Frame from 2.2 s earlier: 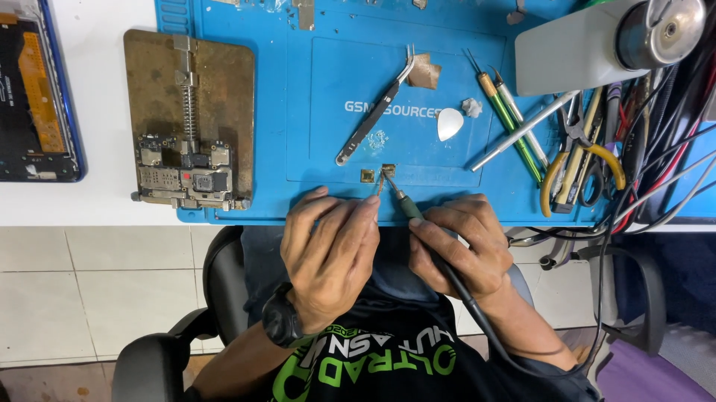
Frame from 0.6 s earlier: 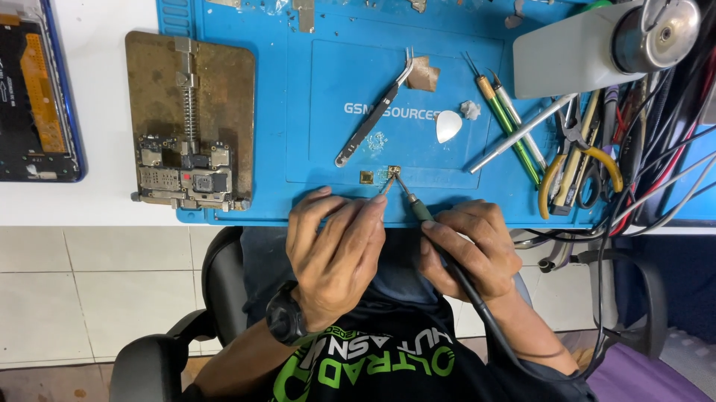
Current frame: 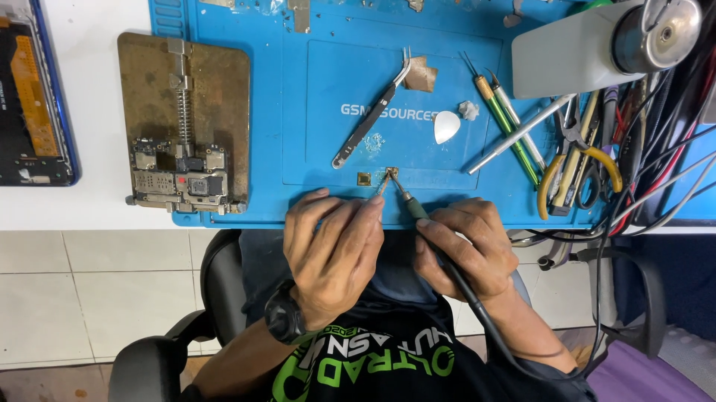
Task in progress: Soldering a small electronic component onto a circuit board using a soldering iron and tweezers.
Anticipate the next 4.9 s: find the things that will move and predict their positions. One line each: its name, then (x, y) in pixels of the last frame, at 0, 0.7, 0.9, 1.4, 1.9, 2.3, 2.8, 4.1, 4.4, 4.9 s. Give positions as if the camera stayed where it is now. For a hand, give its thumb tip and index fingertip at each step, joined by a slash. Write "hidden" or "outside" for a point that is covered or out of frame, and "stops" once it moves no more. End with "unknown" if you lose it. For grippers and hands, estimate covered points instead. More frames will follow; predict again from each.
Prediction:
soldering iron with green and black handle: (440, 256) (440, 256) (439, 256) (444, 257) (448, 257) (451, 257) (454, 262) (438, 261) stops
thin copper desoldering wick: (383, 188) (384, 188) (385, 187) (388, 189) (392, 189) (392, 188) (388, 201) (376, 198) stops
left hand: (374, 206)/(382, 199) (376, 207)/(383, 199) (377, 207)/(384, 200) (381, 207)/(389, 201) (383, 210)/(392, 200) (384, 207)/(393, 201) (376, 219)/(384, 214) (366, 216)/(370, 214) stops
right hand: (417, 236)/(416, 228) (417, 236)/(415, 227) (416, 236)/(416, 227) (420, 236)/(420, 227) (424, 237)/(422, 229) (426, 236)/(426, 227) (429, 249)/(428, 238) (417, 248)/(413, 237) (415, 248)/(410, 237) (412, 245)/(408, 235)

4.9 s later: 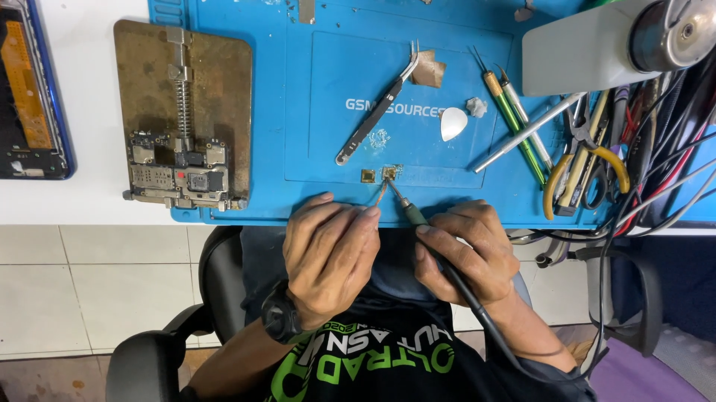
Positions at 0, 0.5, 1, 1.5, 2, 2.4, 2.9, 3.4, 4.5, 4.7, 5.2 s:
right hand: (416, 244)/(413, 235) (419, 238)/(416, 229) (419, 235)/(417, 227) (423, 233)/(422, 225) (422, 232)/(420, 225) (417, 233)/(415, 224) (415, 233)/(412, 223) (415, 233)/(412, 223) (423, 234)/(420, 226) stops

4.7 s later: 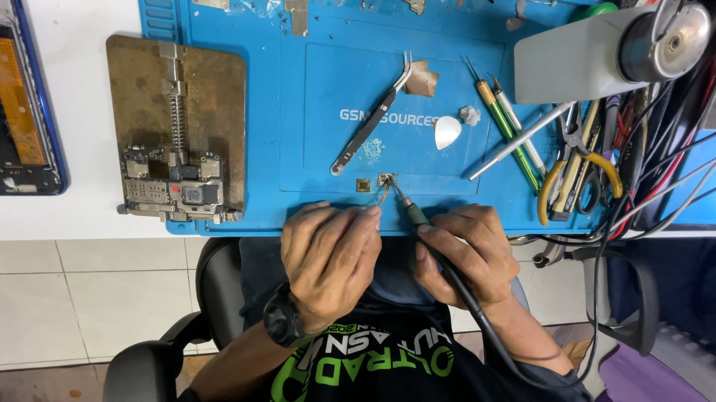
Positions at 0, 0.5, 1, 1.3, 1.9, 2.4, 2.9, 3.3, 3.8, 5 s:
soldering iron with green and black handle: (442, 261) (442, 262) (445, 264) (442, 267) (443, 267) (444, 267) (441, 265) (438, 270) (435, 265) (431, 274)
thin copper desoldering wick: (384, 197) (383, 195) (383, 197) (382, 200) (380, 200) (379, 200) (379, 200) (376, 207) (372, 203) (367, 210)
left hand: (372, 215)/(380, 209) (372, 215)/(381, 210) (377, 217)/(377, 213) (373, 221)/(375, 217) (372, 222)/(374, 218) (373, 221)/(373, 219) (371, 219)/(374, 218) (368, 225)/(369, 225) (368, 223)/(366, 221) (362, 234)/(360, 229)
right hand: (420, 243)/(417, 234) (420, 240)/(417, 233) (421, 248)/(427, 234) (419, 251)/(423, 238) (421, 251)/(424, 237) (420, 250)/(425, 238) (417, 249)/(423, 237) (414, 255)/(419, 240) (411, 250)/(417, 237) (408, 258)/(411, 244)

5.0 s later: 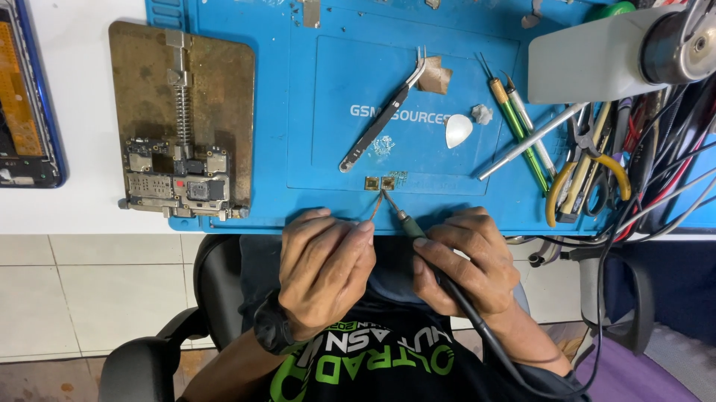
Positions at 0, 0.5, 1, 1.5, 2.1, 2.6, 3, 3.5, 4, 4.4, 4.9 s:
soldering iron with green and black handle: (440, 275) (453, 276) (445, 273) (443, 273) (448, 275) (446, 272) (453, 271) stops
left hand: (369, 233)/(369, 228) (375, 232)/(377, 230) (372, 228)/(375, 228) (370, 228)/(373, 227) (371, 228)/(373, 229) (374, 225)/(379, 228) (372, 219)/(387, 222) (373, 219)/(386, 222) (374, 223)/(387, 224) (375, 220)/(390, 222) (373, 218)/(390, 219)
right hand: (416, 258)/(419, 244) (428, 264)/(436, 248) (420, 257)/(425, 243) (420, 256)/(425, 244) (423, 259)/(431, 246) (423, 257)/(427, 243) (428, 255)/(427, 244) (427, 253)/(422, 244) (432, 260)/(428, 246) (429, 252)/(425, 240) (430, 253)/(425, 241)

